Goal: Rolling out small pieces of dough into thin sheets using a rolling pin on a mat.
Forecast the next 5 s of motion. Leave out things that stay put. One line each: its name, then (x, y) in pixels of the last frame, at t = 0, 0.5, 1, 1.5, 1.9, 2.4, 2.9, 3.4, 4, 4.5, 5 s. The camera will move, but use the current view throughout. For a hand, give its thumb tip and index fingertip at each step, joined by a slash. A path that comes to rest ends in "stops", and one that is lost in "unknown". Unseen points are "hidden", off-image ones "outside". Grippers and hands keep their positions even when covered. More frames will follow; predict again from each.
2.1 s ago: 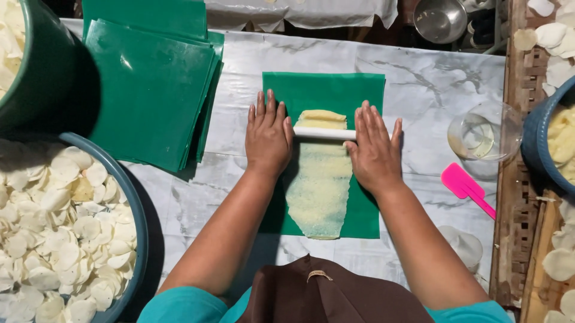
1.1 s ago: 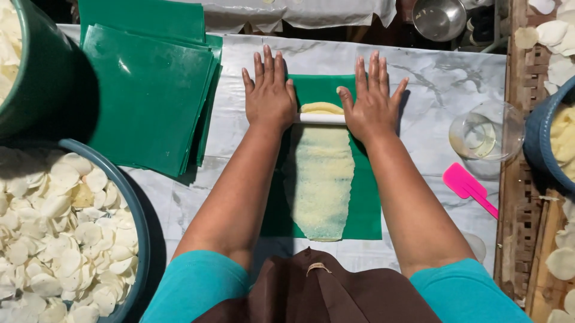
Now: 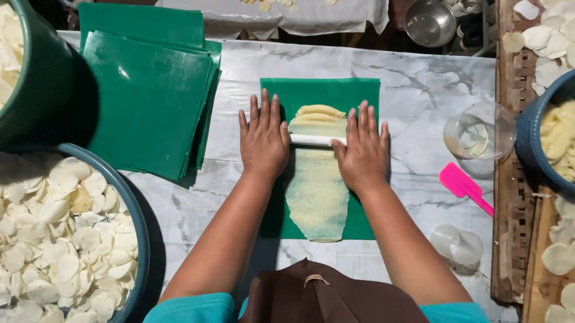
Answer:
white rolling pin: (316, 141) (320, 149) (317, 180) (314, 124) (310, 120) (316, 137) (317, 109) (316, 127) (322, 100) (315, 90) (315, 98)
left hand: (285, 124)/(275, 97) (287, 111)/(275, 82) (271, 186)/(272, 158) (265, 127)/(277, 112) (282, 86)/(270, 64) (294, 136)/(281, 109) (293, 78)/(281, 45) (292, 110)/(281, 84) (286, 105)/(291, 91) (291, 73)/(281, 50) (290, 78)/(276, 54)
right hand: (332, 140)/(352, 111) (344, 113)/(363, 87) (339, 194)/(344, 168) (355, 134)/(345, 114) (324, 96)/(340, 71) (325, 152)/(355, 118) (329, 82)/(353, 55) (326, 126)/(351, 92) (360, 113)/(351, 92) (332, 81)/(354, 55) (331, 85)/(355, 59)

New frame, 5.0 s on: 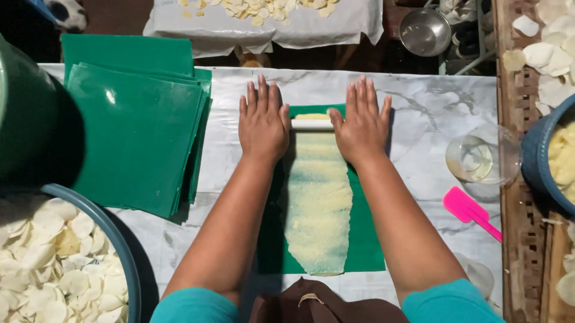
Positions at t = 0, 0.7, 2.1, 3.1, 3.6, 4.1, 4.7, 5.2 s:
white rolling pin: (314, 125) (312, 115) (318, 106) (320, 177) (321, 200) (327, 225) (327, 238) (339, 283)
left hand: (288, 107)/(273, 84) (287, 98)/(275, 72) (302, 82)/(284, 74) (293, 146)/(273, 119) (292, 200)/(282, 172) (295, 216)/(286, 189) (296, 220)/(286, 193) (290, 287)/(299, 268)
right hand: (329, 112)/(351, 86) (328, 107)/(350, 77) (336, 76)/(349, 65) (339, 150)/(350, 125) (348, 196)/(356, 171) (354, 215)/(356, 191) (348, 220)/(351, 195) (365, 296)/(362, 274)

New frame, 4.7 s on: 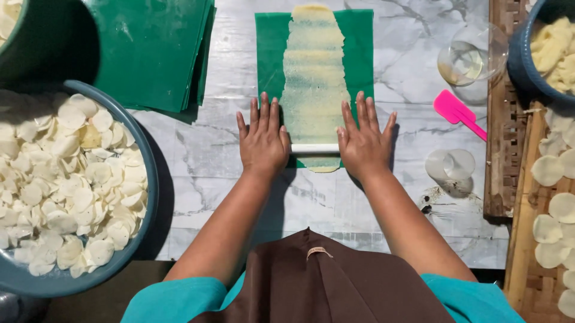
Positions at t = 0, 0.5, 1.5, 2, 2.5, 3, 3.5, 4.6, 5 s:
white rolling pin: (316, 148) (326, 188) (301, 190) (298, 187) (300, 181) (293, 171) (280, 154) (351, 163) (353, 149)
small yellow dough piece: hidden hidden hidden outside outside (362, 137) (363, 138) (352, 140) (352, 140)
left hand: (285, 129)/(275, 101) (278, 194)/(287, 172) (254, 220)/(260, 200) (253, 215)/(256, 198) (254, 213)/(258, 193) (252, 208)/(256, 194) (246, 195)/(248, 189) (297, 178)/(298, 169) (316, 149)/(317, 135)
right hand: (339, 129)/(343, 104) (351, 202)/(349, 178) outside outside outside (368, 139)/(376, 134) (361, 145)/(387, 132) (408, 169)/(415, 146) (371, 156)/(379, 128)

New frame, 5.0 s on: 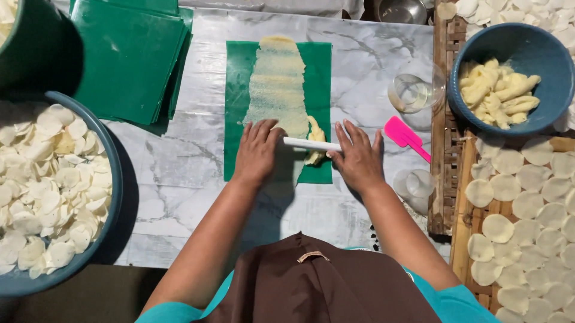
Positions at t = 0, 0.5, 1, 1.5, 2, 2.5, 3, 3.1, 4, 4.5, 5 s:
white rolling pin: (314, 145) (303, 143) (313, 150) (312, 135) (310, 133) (308, 156) (313, 155) (316, 155) (310, 135) (316, 159) (312, 162)
left hand: (281, 144)/(282, 131) (276, 139)/(267, 116) (288, 131)/(276, 107) (287, 110)/(275, 86) (283, 107)/(273, 83) (281, 150)/(272, 127) (290, 152)/(283, 127) (291, 158)/(284, 133) (288, 121)/(279, 97) (287, 147)/(281, 124) (284, 164)/(278, 138)
right hand: (331, 152)/(337, 126) (323, 139)/(334, 114) (334, 135)/(345, 147) (331, 115)/(345, 91) (328, 110)/(339, 86) (324, 158)/(337, 131) (332, 155)/(345, 129) (334, 159)/(348, 133) (329, 136)/(336, 111) (337, 159)/(344, 135) (331, 175)/(343, 147)

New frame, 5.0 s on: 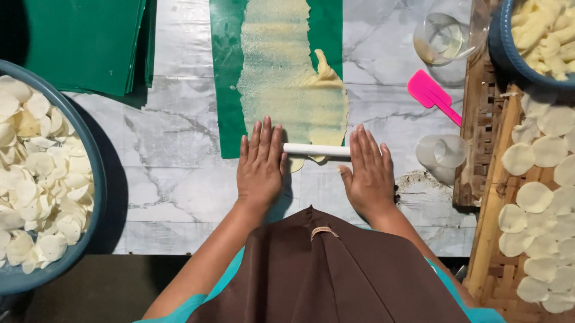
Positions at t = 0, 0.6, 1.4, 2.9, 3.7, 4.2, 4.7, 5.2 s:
white rolling pin: (317, 151) (319, 138) (313, 120) (306, 83) (292, 107) (292, 111) (293, 76) (291, 87)
small yellow dough piece: (326, 109) (326, 109) (326, 109) (326, 109) (320, 122) (322, 116) stops
left hand: (287, 153)/(279, 124) (293, 120)/(278, 90) (290, 130)/(290, 108) (283, 51)/(270, 24) (294, 116)/(292, 103) (294, 114)/(296, 101) (300, 58)/(291, 30) (289, 75)/(281, 44)
right hand: (339, 164)/(352, 132) (340, 135)/(354, 102) (334, 131)/(335, 109) (321, 60)/(339, 27) (322, 57)/(323, 50) (334, 93)/(344, 80) (327, 60)/(343, 32) (328, 78)/(349, 48)

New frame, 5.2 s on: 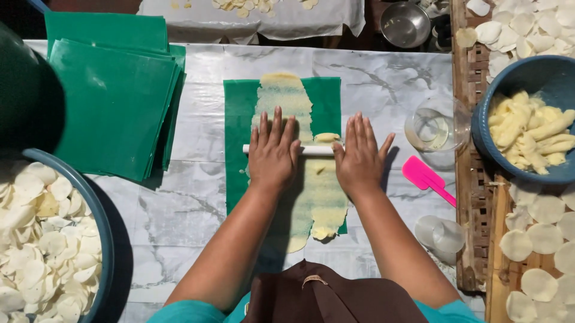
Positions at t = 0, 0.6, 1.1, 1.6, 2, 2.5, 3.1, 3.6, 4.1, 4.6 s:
white rolling pin: (300, 150) (300, 154) (302, 164) (302, 138) (300, 131) (311, 119) (311, 146) (314, 126) (325, 163) (328, 188)
left hand: (299, 141)/(292, 116) (299, 160)/(289, 132) (300, 169)/(292, 141) (298, 115)/(285, 88) (295, 111)/(282, 90) (295, 129)/(288, 114) (295, 132)/(287, 106) (298, 107)/(285, 75) (299, 133)/(289, 110) (302, 178)/(293, 151)
right hand: (332, 142)/(350, 119) (332, 157)/(352, 128) (338, 166)/(357, 140) (336, 114)/(353, 89) (325, 112)/(343, 90) (349, 85)/(349, 71) (327, 133)/(344, 105) (335, 92)/(356, 62) (362, 131)/(370, 114) (359, 177)/(368, 155)

